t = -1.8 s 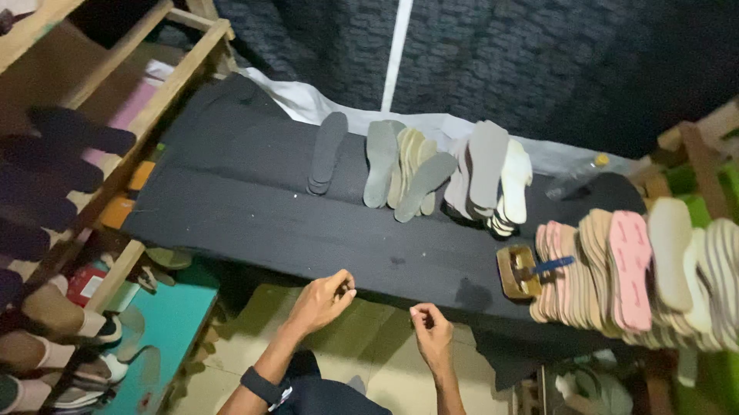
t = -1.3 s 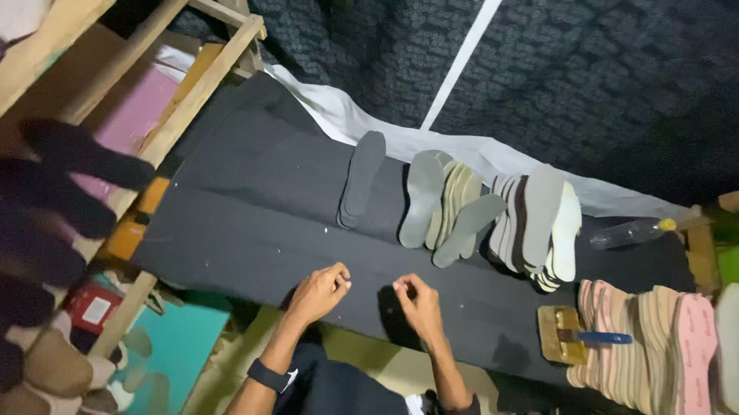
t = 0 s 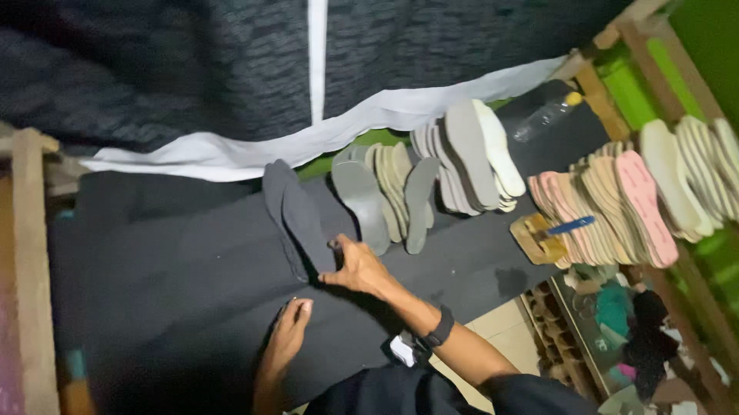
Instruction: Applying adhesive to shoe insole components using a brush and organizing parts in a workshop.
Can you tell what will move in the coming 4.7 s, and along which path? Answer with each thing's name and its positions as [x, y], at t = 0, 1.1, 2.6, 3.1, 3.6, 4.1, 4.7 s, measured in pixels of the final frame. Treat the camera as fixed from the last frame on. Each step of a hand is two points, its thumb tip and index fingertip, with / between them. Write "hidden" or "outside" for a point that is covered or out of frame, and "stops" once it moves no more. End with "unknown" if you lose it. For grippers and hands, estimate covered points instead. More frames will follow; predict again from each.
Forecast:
dark gray insole: [307, 227] [459, 287] [454, 292] stops
blue-handled glue brush: [565, 228] [565, 228] [576, 233] [579, 242] [583, 244] [598, 245] [478, 298]
left hand: [307, 305]/[308, 301] [448, 315]/[449, 296] [467, 325]/[448, 303] [465, 327]/[445, 304] [456, 331]/[438, 307] [454, 332]/[438, 310] [440, 328]/[410, 306]
right hand: [323, 279]/[336, 243] [538, 311]/[533, 297] [582, 235]/[578, 231] [577, 239]/[582, 237] [587, 241]/[590, 236] [597, 244]/[599, 239] [481, 302]/[481, 296]

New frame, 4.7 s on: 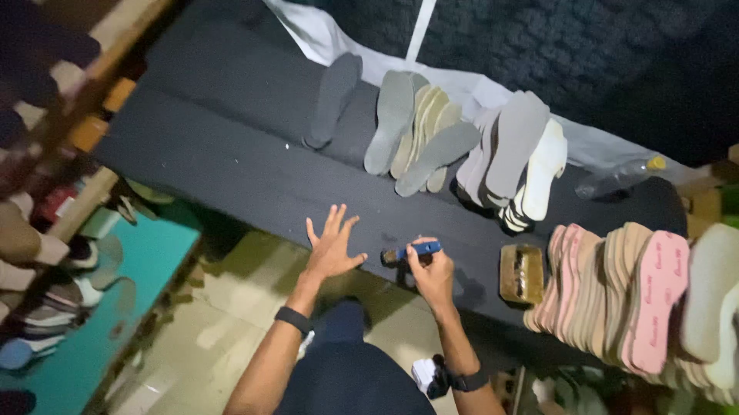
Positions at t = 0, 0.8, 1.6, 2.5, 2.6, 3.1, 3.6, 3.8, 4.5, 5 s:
blue-handled glue brush: [412, 251] [436, 252] [434, 247] [454, 259] [438, 254] [477, 278] [450, 261] [477, 276] [434, 251] [471, 269]
right hand: [410, 250]/[416, 249] [435, 247]/[441, 246] [433, 243]/[439, 241] [453, 255]/[458, 255] [439, 250]/[444, 249] [478, 273]/[480, 274] [452, 258]/[455, 257] [478, 274]/[479, 272] [433, 247]/[438, 249] [470, 264]/[476, 267]

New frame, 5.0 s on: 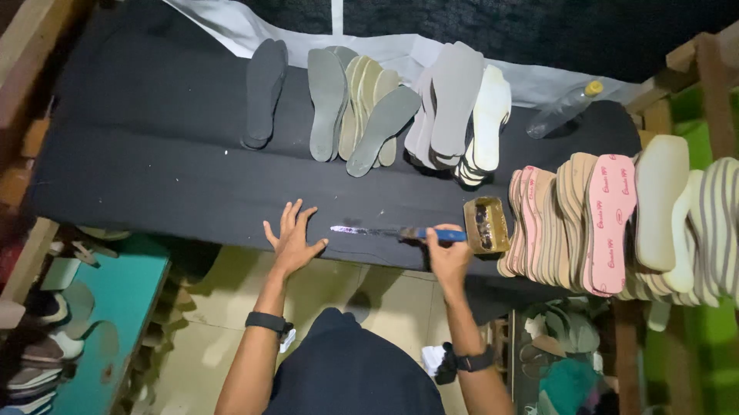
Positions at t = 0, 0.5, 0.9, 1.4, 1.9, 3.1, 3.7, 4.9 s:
blue-handled glue brush: [433, 234] [454, 244] [419, 232] [452, 247] [475, 268] [531, 233] [354, 235] [370, 237]
right hand: [431, 229]/[437, 231] [450, 238]/[456, 241] [419, 228]/[425, 227] [449, 242]/[455, 244] [472, 263]/[479, 263] [526, 229]/[533, 229] [351, 231]/[356, 231] [366, 231]/[375, 232]

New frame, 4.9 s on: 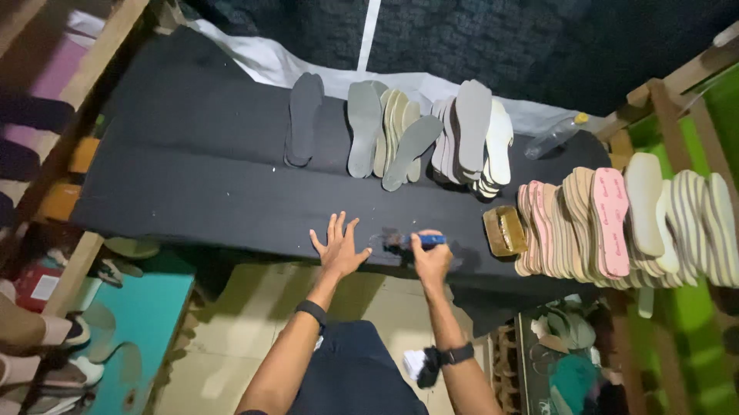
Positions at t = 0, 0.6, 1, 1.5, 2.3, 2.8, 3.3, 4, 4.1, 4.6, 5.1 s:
blue-handled glue brush: [418, 240] [427, 244] [407, 240] [422, 241] [425, 247] [480, 260] [482, 259] [490, 267] [500, 273] [490, 267] [551, 257]
right hand: [415, 234]/[422, 236] [424, 240]/[430, 239] [405, 238]/[414, 238] [421, 237]/[433, 238] [422, 243]/[437, 242] [478, 255]/[494, 258] [476, 254]/[492, 257] [487, 261]/[502, 265] [497, 265]/[514, 272] [489, 259]/[504, 264] [551, 250]/[567, 258]

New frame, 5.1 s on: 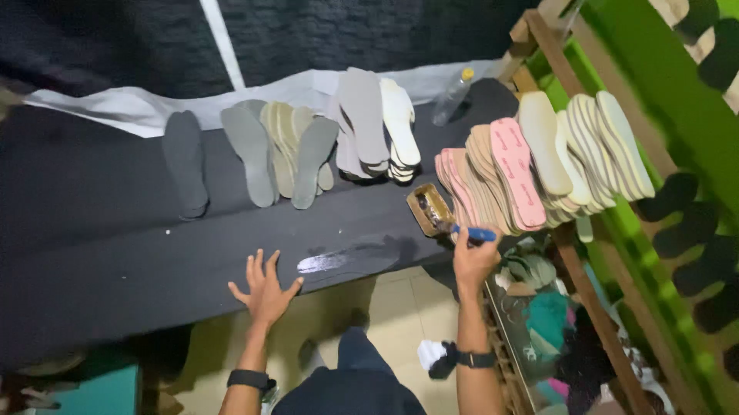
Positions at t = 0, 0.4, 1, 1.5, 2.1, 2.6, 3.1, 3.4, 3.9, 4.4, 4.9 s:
blue-handled glue brush: [466, 232] [446, 198] [466, 206] [368, 263] [319, 280] [322, 280] [321, 279] [324, 287] [323, 287] [322, 285] [327, 281]
right hand: [464, 225]/[481, 228] [444, 197]/[456, 192] [462, 205]/[475, 202] [366, 258]/[377, 253] [317, 275]/[330, 272] [319, 277]/[332, 277] [317, 275]/[331, 274] [321, 283]/[333, 281] [317, 283]/[331, 278] [318, 280]/[332, 276] [323, 278]/[337, 274]

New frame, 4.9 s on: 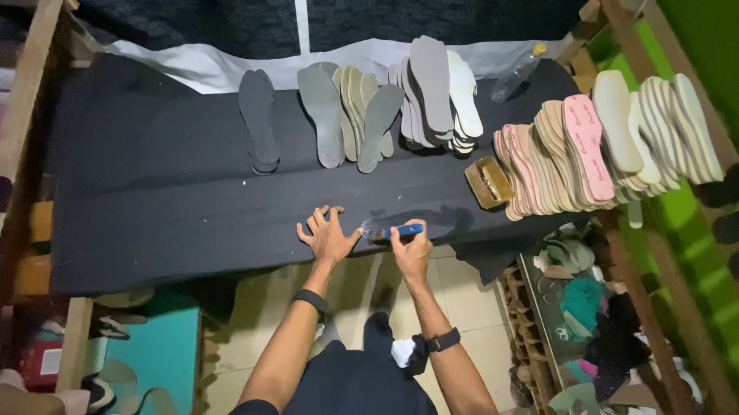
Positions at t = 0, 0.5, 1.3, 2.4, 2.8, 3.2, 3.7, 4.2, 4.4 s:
blue-handled glue brush: [397, 232] [402, 229] [414, 231] [460, 232] [479, 226] [477, 224] [528, 175] [528, 169] [541, 167]
right hand: [394, 229]/[407, 226] [403, 225]/[414, 224] [409, 227]/[421, 227] [456, 227]/[467, 230] [474, 220]/[486, 221] [472, 220]/[484, 218] [525, 172]/[539, 169] [525, 167]/[538, 162] [536, 165]/[550, 162]

